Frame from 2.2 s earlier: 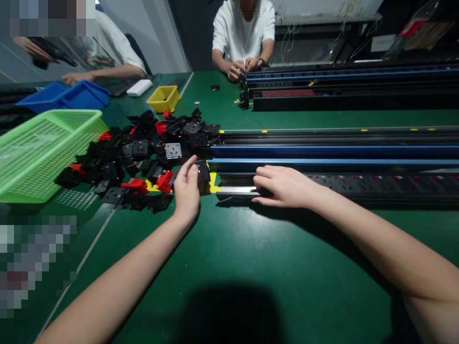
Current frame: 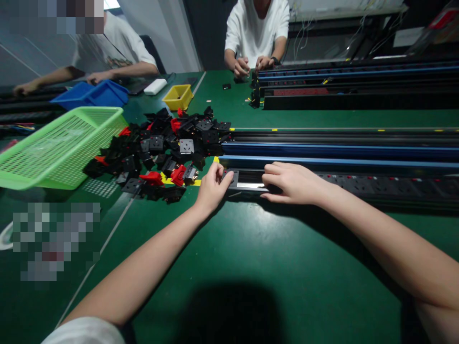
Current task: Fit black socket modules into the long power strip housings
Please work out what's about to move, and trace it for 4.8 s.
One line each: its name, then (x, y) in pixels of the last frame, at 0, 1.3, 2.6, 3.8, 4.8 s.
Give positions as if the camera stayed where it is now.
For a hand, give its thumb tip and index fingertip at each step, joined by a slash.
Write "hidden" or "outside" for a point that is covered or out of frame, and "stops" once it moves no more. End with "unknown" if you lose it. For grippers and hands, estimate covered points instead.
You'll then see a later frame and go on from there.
black socket module: (230, 179) (264, 177) hidden hidden hidden
left hand: (232, 172)/(221, 178) (241, 181)/(249, 180) (241, 181)/(242, 194) (240, 180)/(236, 196) (231, 176)/(238, 184)
right hand: (264, 197)/(270, 188) (266, 198)/(254, 171) (265, 197)/(248, 178) (265, 196)/(278, 189) (264, 197)/(274, 192)

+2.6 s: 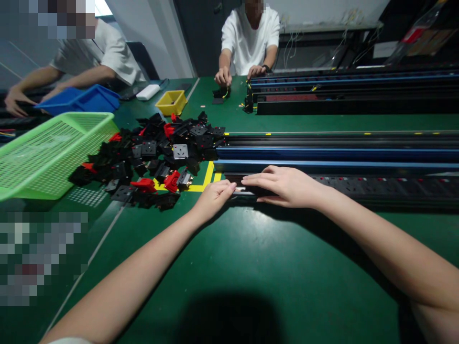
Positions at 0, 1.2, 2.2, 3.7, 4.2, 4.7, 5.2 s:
left hand: (236, 185)/(238, 198) (235, 184)/(232, 200) (226, 181)/(233, 188) (215, 178)/(205, 165) (221, 184)/(214, 172) (213, 179)/(213, 172) (213, 180)/(211, 167)
right hand: (260, 201)/(244, 182) (261, 200)/(274, 192) (260, 201)/(269, 195) stops

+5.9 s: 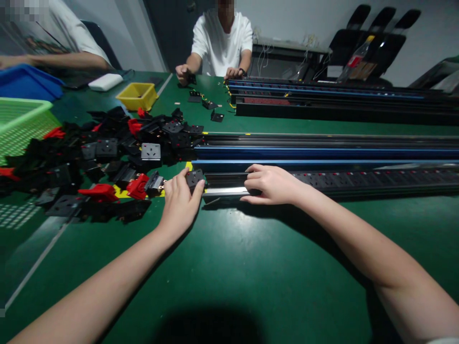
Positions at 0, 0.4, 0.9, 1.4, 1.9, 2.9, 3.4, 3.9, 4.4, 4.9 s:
black socket module: (195, 179) (189, 179) (194, 182) (194, 185) (199, 184) (203, 183) (203, 183) (212, 182) (224, 182) (242, 182)
left hand: (202, 183)/(191, 171) (195, 176)/(189, 169) (188, 175)/(195, 170) (187, 176)/(197, 173) (191, 176)/(197, 173) (199, 183)/(201, 170) (209, 188)/(195, 161) (210, 188)/(205, 169) (211, 189)/(212, 185) (218, 194)/(229, 189)
right hand: (244, 201)/(254, 195) (243, 201)/(255, 195) (243, 200)/(254, 195) (244, 201)/(254, 196) (244, 201)/(254, 195) (244, 200)/(253, 195) (244, 200)/(254, 195) (244, 200)/(255, 195) (244, 201)/(238, 174) (245, 202)/(231, 172)

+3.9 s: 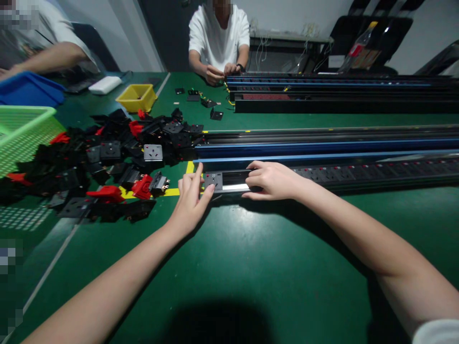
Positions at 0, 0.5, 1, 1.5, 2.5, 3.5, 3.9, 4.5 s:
black socket module: (213, 181) (225, 180) (242, 180) (248, 180) (249, 179) (254, 181) hidden hidden
left hand: (212, 187)/(206, 168) (213, 187)/(213, 184) (219, 192)/(231, 186) (220, 191)/(229, 190) (220, 191)/(227, 192) (220, 191)/(227, 193) (220, 191)/(226, 194) (212, 191)/(214, 192)
right hand: (245, 197)/(256, 192) (245, 198)/(239, 172) (246, 199)/(231, 170) (246, 199)/(229, 170) (246, 198)/(233, 165) (245, 198)/(249, 186) stops

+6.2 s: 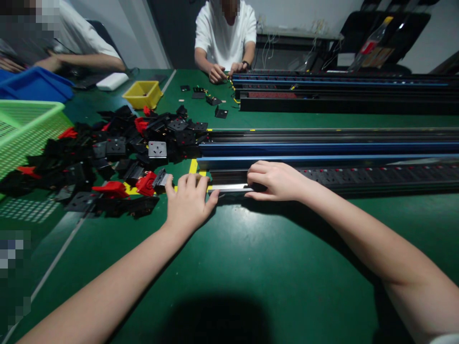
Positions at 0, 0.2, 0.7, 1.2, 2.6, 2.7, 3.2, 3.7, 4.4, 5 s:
black socket module: (164, 181) (164, 180) (166, 178) (167, 177) (182, 173) (182, 174) (183, 174) (192, 178) (199, 179) (200, 180)
left hand: (216, 191)/(209, 182) (216, 190)/(210, 182) (216, 189)/(209, 181) (213, 188)/(208, 182) (185, 176)/(188, 162) (181, 175)/(183, 162) (189, 173)/(178, 164) (185, 169)/(192, 170) (195, 169)/(201, 168) (196, 169)/(202, 170)

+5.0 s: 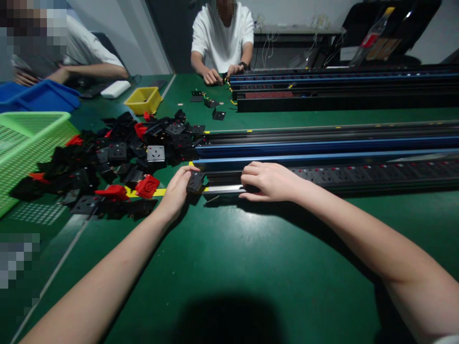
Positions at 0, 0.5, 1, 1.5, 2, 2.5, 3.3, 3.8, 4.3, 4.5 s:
black socket module: (196, 183) (197, 182) (204, 182) (209, 182) (216, 181) (234, 180) (242, 179) hidden hidden hidden
left hand: (191, 171)/(198, 172) (187, 174)/(196, 174) (199, 178)/(202, 168) (208, 182)/(204, 163) (209, 183)/(202, 165) (211, 185)/(214, 183) (213, 186)/(217, 180) (212, 184)/(210, 178) (213, 185)/(215, 186) (213, 185)/(218, 190)
right hand: (242, 197)/(248, 189) (242, 197)/(248, 188) (242, 197)/(248, 188) (242, 197)/(247, 187) (243, 198)/(236, 171) (244, 198)/(231, 154) (244, 197)/(228, 156) (244, 199)/(226, 181) (246, 197)/(232, 189) (244, 198)/(237, 189)

